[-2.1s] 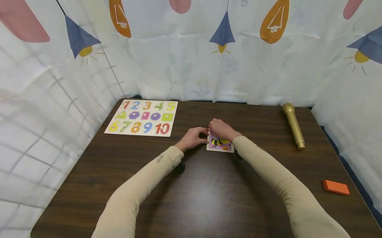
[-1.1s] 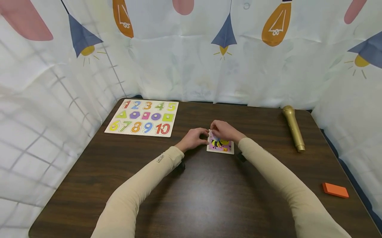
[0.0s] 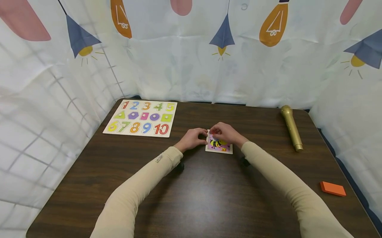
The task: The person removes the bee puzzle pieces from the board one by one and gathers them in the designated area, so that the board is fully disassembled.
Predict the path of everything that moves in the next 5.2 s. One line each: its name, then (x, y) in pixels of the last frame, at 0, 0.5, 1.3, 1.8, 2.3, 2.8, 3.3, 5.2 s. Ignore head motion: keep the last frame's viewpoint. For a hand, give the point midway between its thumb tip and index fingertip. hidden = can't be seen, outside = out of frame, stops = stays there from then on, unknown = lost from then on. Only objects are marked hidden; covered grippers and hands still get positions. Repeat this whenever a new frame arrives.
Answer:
pink jigsaw corner piece with red mark: (211, 134) (212, 133) (211, 133) (212, 132) (215, 131) (225, 126) (237, 124) (240, 126)
right hand: (206, 135) (205, 135) (206, 135) (206, 134) (210, 131) (221, 126) (233, 124) (237, 126)

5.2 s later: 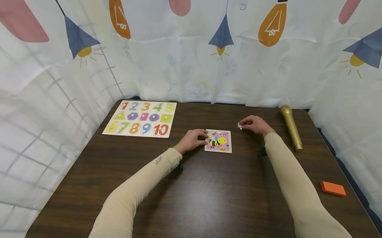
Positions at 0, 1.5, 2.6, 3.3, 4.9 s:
right hand: (237, 126) (236, 122) (211, 135) stops

